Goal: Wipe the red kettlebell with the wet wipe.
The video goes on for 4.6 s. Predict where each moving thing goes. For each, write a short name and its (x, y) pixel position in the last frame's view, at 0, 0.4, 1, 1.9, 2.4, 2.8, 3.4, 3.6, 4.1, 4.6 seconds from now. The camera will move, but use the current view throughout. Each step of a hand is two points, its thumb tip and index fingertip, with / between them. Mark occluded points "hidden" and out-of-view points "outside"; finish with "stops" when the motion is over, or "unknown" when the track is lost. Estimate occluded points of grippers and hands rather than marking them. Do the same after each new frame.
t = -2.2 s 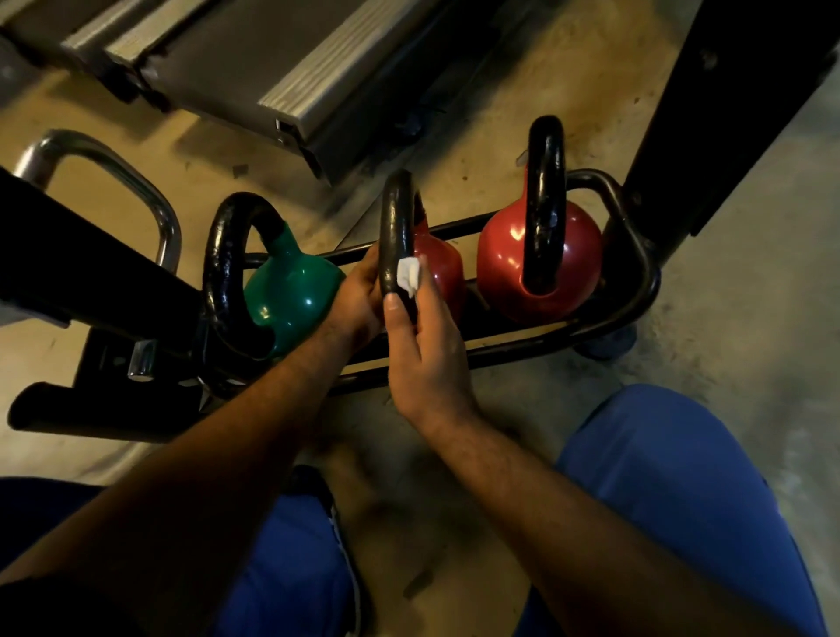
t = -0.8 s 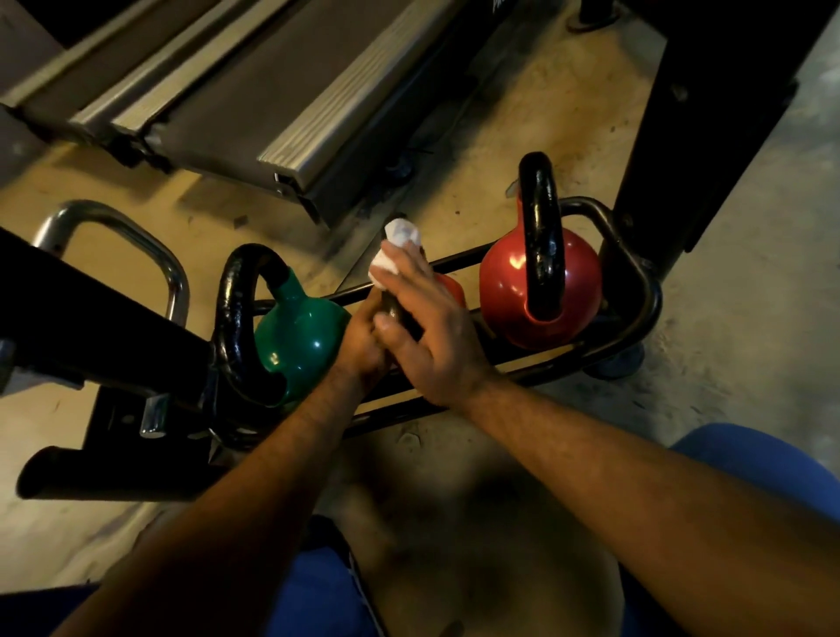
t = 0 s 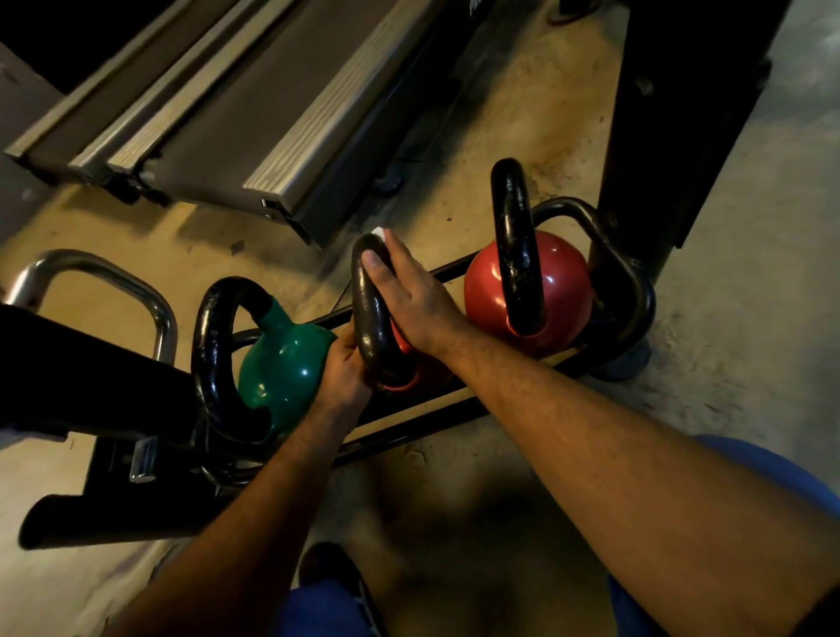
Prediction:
white wet wipe: (379, 235) (391, 242) (387, 247) (392, 248) (392, 272) (400, 320) (412, 332) (404, 328) (408, 325) (439, 325)
right hand: (365, 252)/(379, 226) (363, 255)/(371, 246) (402, 199)/(359, 251) (413, 194)/(386, 233) (405, 229)/(375, 272) (393, 257)/(374, 312) (419, 362)/(387, 320) (404, 364)/(375, 334) (407, 341)/(383, 314) (446, 313)/(433, 285)

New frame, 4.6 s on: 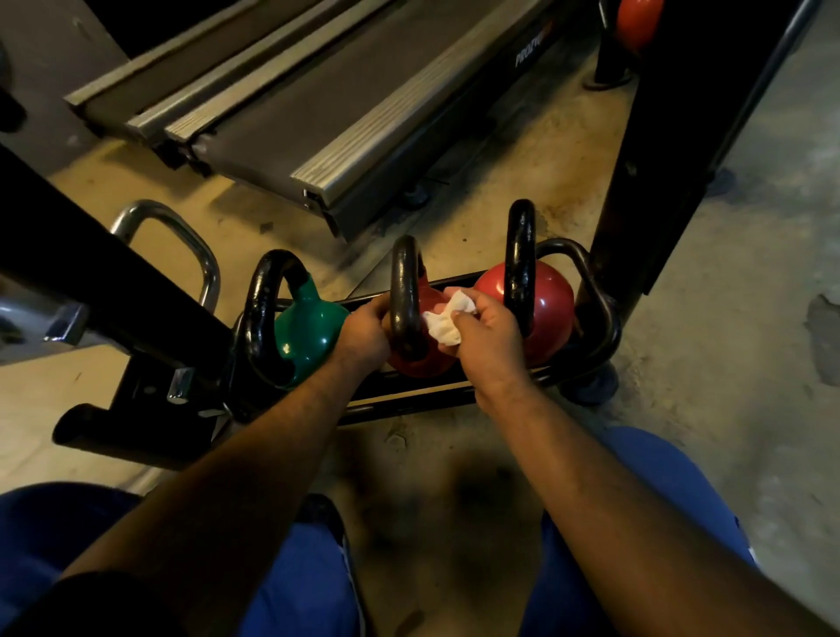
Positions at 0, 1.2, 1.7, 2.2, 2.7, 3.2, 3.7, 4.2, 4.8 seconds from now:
white wet wipe: (448, 318) (502, 250) (499, 249) (502, 299) (500, 274) (510, 319) (503, 280) (496, 240) (485, 227)
left hand: (407, 307)/(410, 302) (471, 253)/(474, 238) (507, 285)/(511, 264) (507, 288)/(502, 263) (505, 290)/(497, 263) (503, 290)/(495, 264) (504, 292)/(494, 265) (508, 296)/(495, 267) (506, 299)/(498, 268)
right hand: (455, 309)/(449, 286) (510, 251)/(490, 238) (510, 261)/(498, 249) (520, 323)/(501, 308) (512, 296)/(503, 276) (525, 321)/(508, 301) (524, 334)/(510, 318) (500, 282)/(501, 237) (478, 267)/(493, 232)

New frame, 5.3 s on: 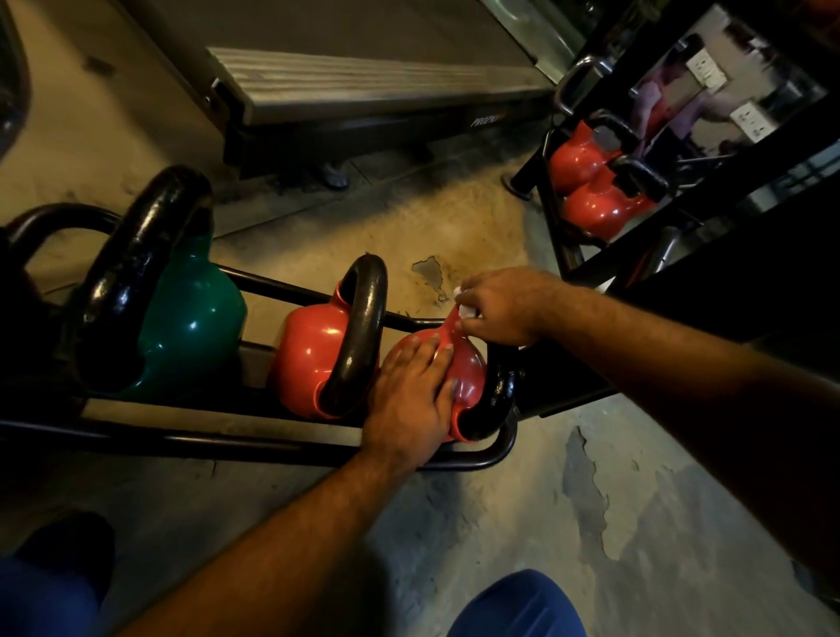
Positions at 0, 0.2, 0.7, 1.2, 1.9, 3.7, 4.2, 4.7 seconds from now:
white wet wipe: (462, 301) (454, 306) (457, 297) (472, 317) (504, 334) (540, 419) (538, 378) (525, 330)
left hand: (454, 376)/(446, 335) (452, 377)/(445, 336) (452, 378)/(445, 334) (452, 377)/(446, 341) (450, 377)/(446, 340) (478, 409)/(468, 393) unknown
right hand: (450, 321)/(459, 307) (443, 326)/(467, 322) (451, 322)/(463, 312) (467, 356)/(463, 307) (516, 399)/(512, 327) (508, 445)/(532, 402) (517, 408)/(532, 365) (514, 361)/(518, 321)

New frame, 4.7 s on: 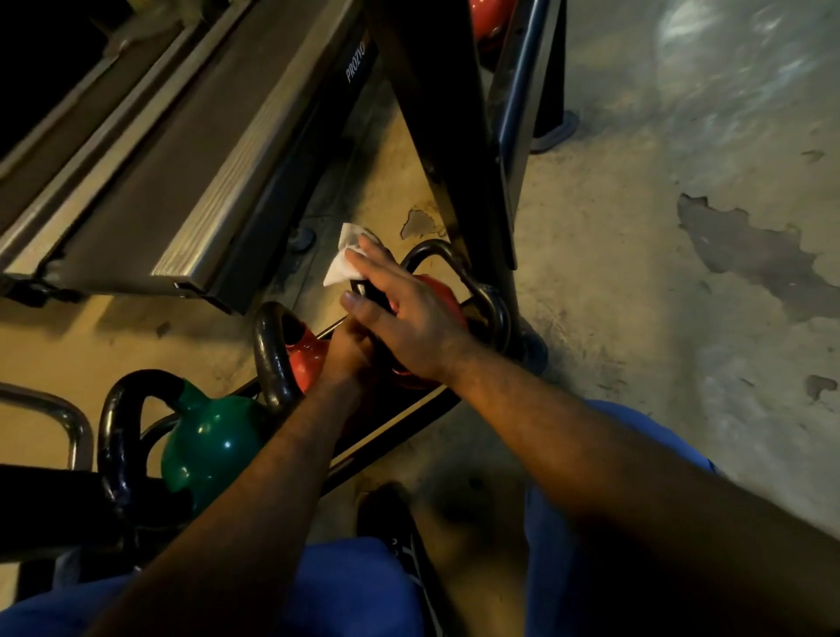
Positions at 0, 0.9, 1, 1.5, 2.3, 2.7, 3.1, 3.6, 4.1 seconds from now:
white wet wipe: (348, 256) (373, 230) (374, 228) (372, 223) (357, 225) (342, 255) (353, 256) (368, 290) (398, 334)
left hand: (386, 303)/(391, 290) (395, 328)/(387, 311) (397, 324)/(392, 311) (397, 327)/(391, 315) (397, 331)/(388, 312) (400, 324)/(395, 309) (400, 317)/(396, 304) (392, 325)/(394, 315) (395, 330)/(395, 319)
right hand: (346, 293)/(352, 249) (376, 283)/(371, 236) (373, 292)/(372, 237) (377, 291)/(376, 231) (381, 273)/(363, 220) (350, 278)/(340, 242) (363, 289)/(346, 256) (384, 343)/(376, 284) (382, 375)/(389, 325)

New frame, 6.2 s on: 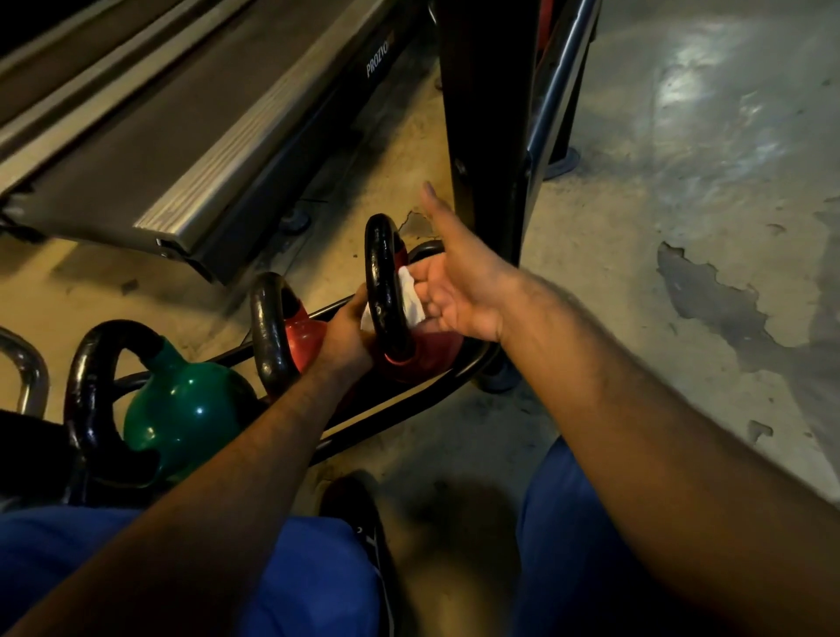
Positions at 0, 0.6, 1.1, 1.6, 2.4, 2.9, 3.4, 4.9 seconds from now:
white wet wipe: (406, 298) (404, 234) (402, 259) (399, 243) (404, 299) (408, 286) (410, 272) hidden
left hand: (372, 316)/(390, 300) (393, 315)/(394, 295) (401, 315)/(398, 290) (402, 311)/(399, 289) (400, 317)/(397, 302) (383, 318)/(385, 293) (375, 313)/(387, 300) unknown
right hand: (416, 200)/(384, 297) (417, 166)/(395, 226) (403, 261)/(386, 263) (402, 252)/(398, 257) (406, 289)/(390, 284) (412, 277)/(394, 269) (414, 287)/(394, 266) unknown

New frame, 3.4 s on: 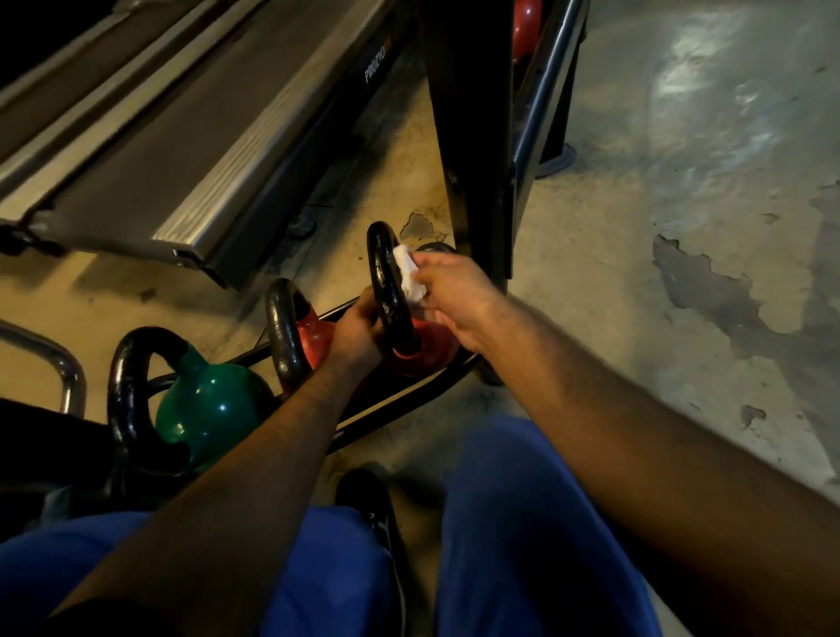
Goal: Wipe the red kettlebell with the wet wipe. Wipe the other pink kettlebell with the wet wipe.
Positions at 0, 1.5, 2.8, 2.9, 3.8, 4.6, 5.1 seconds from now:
white wet wipe: (409, 274) hidden hidden hidden outside outside outside

